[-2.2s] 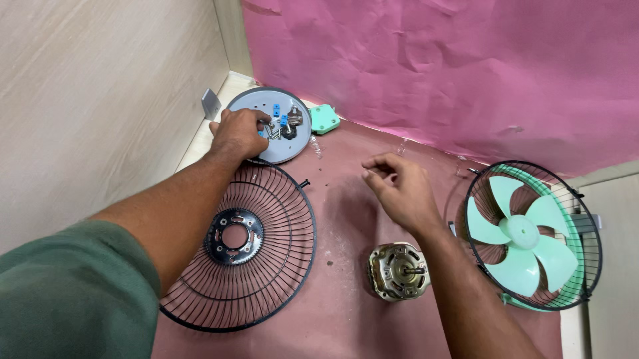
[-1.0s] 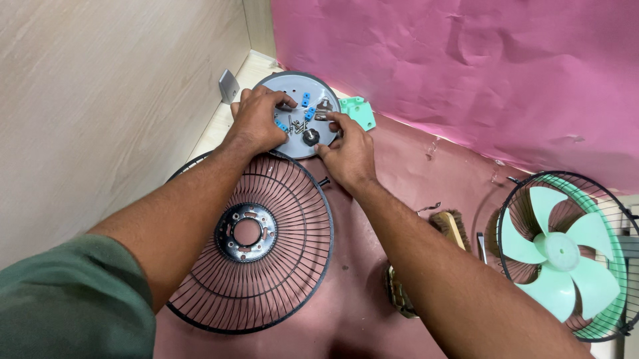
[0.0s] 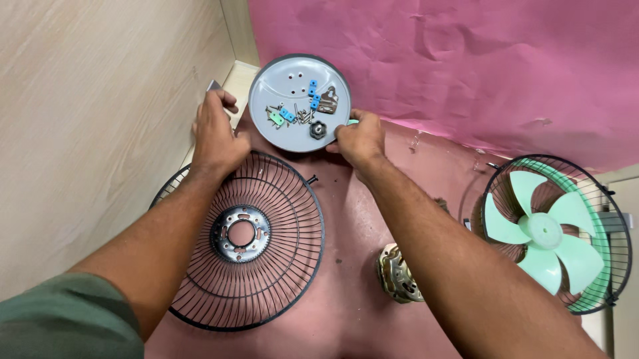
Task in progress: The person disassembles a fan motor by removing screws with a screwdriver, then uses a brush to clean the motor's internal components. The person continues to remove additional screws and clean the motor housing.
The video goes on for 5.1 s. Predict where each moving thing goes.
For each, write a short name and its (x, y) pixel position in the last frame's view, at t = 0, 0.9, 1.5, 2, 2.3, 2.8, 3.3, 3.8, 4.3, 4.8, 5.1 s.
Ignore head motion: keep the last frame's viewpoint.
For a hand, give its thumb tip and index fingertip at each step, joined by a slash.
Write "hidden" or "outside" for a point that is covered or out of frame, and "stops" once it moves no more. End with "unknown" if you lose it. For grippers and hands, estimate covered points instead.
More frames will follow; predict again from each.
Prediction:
grey round plate holding small parts: (300, 104) (404, 159) (391, 161) (383, 164) stops
black wire fan grille with ring hub: (241, 234) (254, 198) stops
mint green plastic cover piece: (324, 110) (324, 110) (297, 103) (291, 107) stops
mint green plastic cover piece: (337, 124) (337, 124) (327, 116) (313, 116) stops
left hand: (240, 131)/(230, 98) (266, 121)/(282, 99) (318, 142)/(322, 128) (367, 163)/(372, 154) (371, 175)/(377, 168) (381, 171)/(384, 167) (383, 165)/(382, 164) (378, 190)/(380, 186) (375, 187)/(372, 179) (396, 193)/(395, 189) (413, 236)/(418, 225)
right hand: (340, 132)/(344, 115) (445, 176)/(441, 160) (434, 169)/(429, 151) (405, 172)/(407, 162) (394, 179)/(392, 165) (403, 180)/(402, 159) (408, 170)/(410, 156) (447, 209)/(449, 197) (426, 205)/(428, 195) (462, 211)/(462, 201) (479, 247)/(477, 235)

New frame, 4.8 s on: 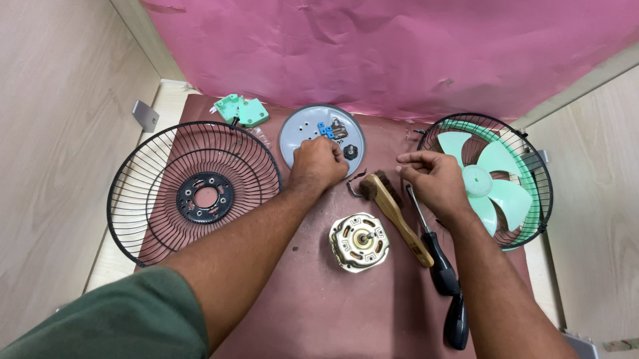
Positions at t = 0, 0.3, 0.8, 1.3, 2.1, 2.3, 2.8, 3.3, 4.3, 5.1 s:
black-handled screwdriver: (456, 311) (456, 311) (456, 311) (464, 319) (532, 315) (573, 293) (545, 283) (502, 258) (468, 238) (445, 231)
left hand: (340, 165)/(339, 163) (358, 198)/(361, 188) (358, 214)/(361, 203) (359, 217)/(362, 210) (357, 206)/(361, 196) (364, 205)/(364, 189) (365, 200)/(368, 181) (363, 200)/(367, 183) (355, 209)/(357, 187) (360, 220)/(360, 204)
right hand: (399, 170)/(399, 161) (419, 198)/(416, 188) (438, 239)/(437, 227) (447, 273)/(455, 259) (530, 319)/(541, 311) (559, 296)/(568, 273) (516, 212)/(524, 196) (473, 206)/(486, 188) (453, 195)/(473, 170) (435, 192)/(456, 171)

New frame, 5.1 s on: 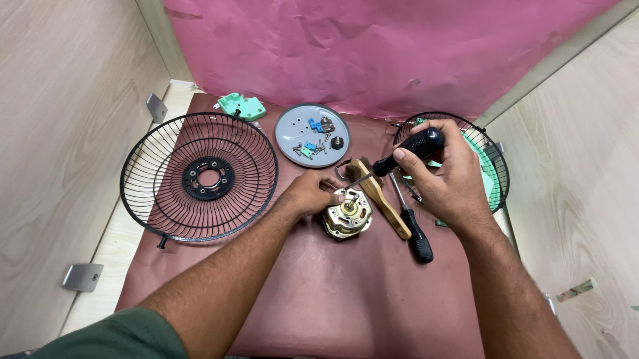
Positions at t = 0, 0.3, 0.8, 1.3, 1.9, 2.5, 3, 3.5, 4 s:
black-handled screwdriver: (398, 158) (424, 162) (436, 183) (427, 186) (418, 191) (415, 192) (418, 191) (414, 189) (414, 183)
left hand: (344, 200)/(344, 187) (340, 203)/(339, 183) (355, 223)/(310, 197) (348, 224)/(324, 202) (349, 224)/(324, 200) (350, 222)/(327, 201) (353, 229)/(325, 201) (358, 230)/(327, 202) (359, 229)/(328, 202)
right hand: (400, 152)/(415, 136) (429, 151)/(443, 135) (440, 174)/(457, 155) (432, 179)/(446, 163) (420, 184)/(433, 169) (418, 186)/(432, 169) (423, 185)/(435, 170) (410, 181)/(428, 153) (419, 173)/(424, 144)

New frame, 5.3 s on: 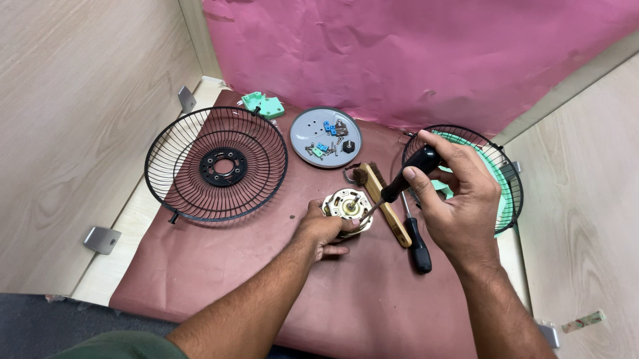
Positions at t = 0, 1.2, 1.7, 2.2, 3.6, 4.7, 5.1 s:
left hand: (357, 225)/(331, 203) (362, 213)/(334, 201) stops
right hand: (409, 169)/(420, 134) (389, 173)/(395, 135) (386, 170)/(394, 134) (388, 170)/(397, 131) (401, 172)/(409, 136) (411, 169)/(409, 132) (407, 171)/(405, 133)

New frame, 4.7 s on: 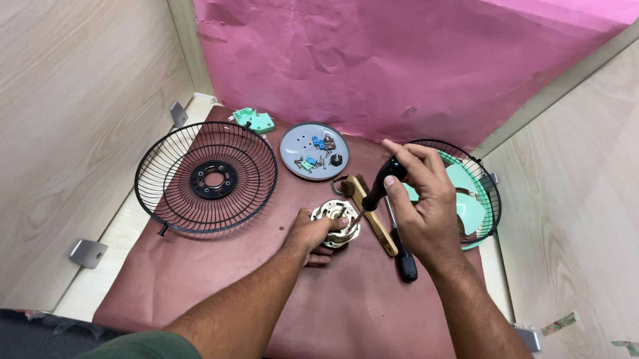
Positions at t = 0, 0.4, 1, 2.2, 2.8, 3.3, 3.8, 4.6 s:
right hand: (388, 180)/(385, 146) (384, 182)/(380, 147) (386, 178)/(378, 142) (370, 184)/(366, 152) (360, 188)/(363, 149) (361, 189)/(367, 149) (370, 181)/(381, 144) (377, 185)/(381, 144)

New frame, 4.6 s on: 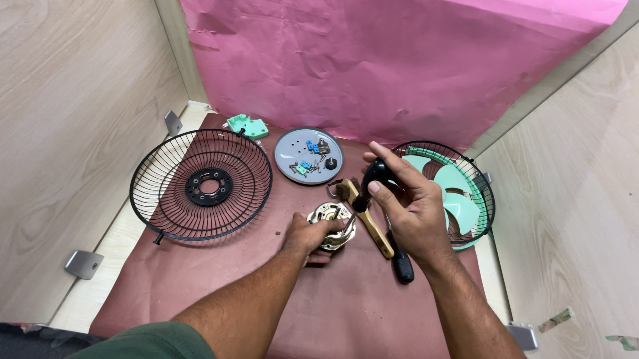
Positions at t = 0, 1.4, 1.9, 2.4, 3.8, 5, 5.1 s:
left hand: (343, 224)/(311, 222) (344, 223)/(321, 222) (343, 222)/(330, 225) stops
right hand: (369, 186)/(372, 146) (358, 193)/(362, 150) (362, 193)/(369, 152) (365, 194)/(373, 150) (370, 188)/(378, 145) (362, 187)/(366, 155) (361, 186)/(366, 153)

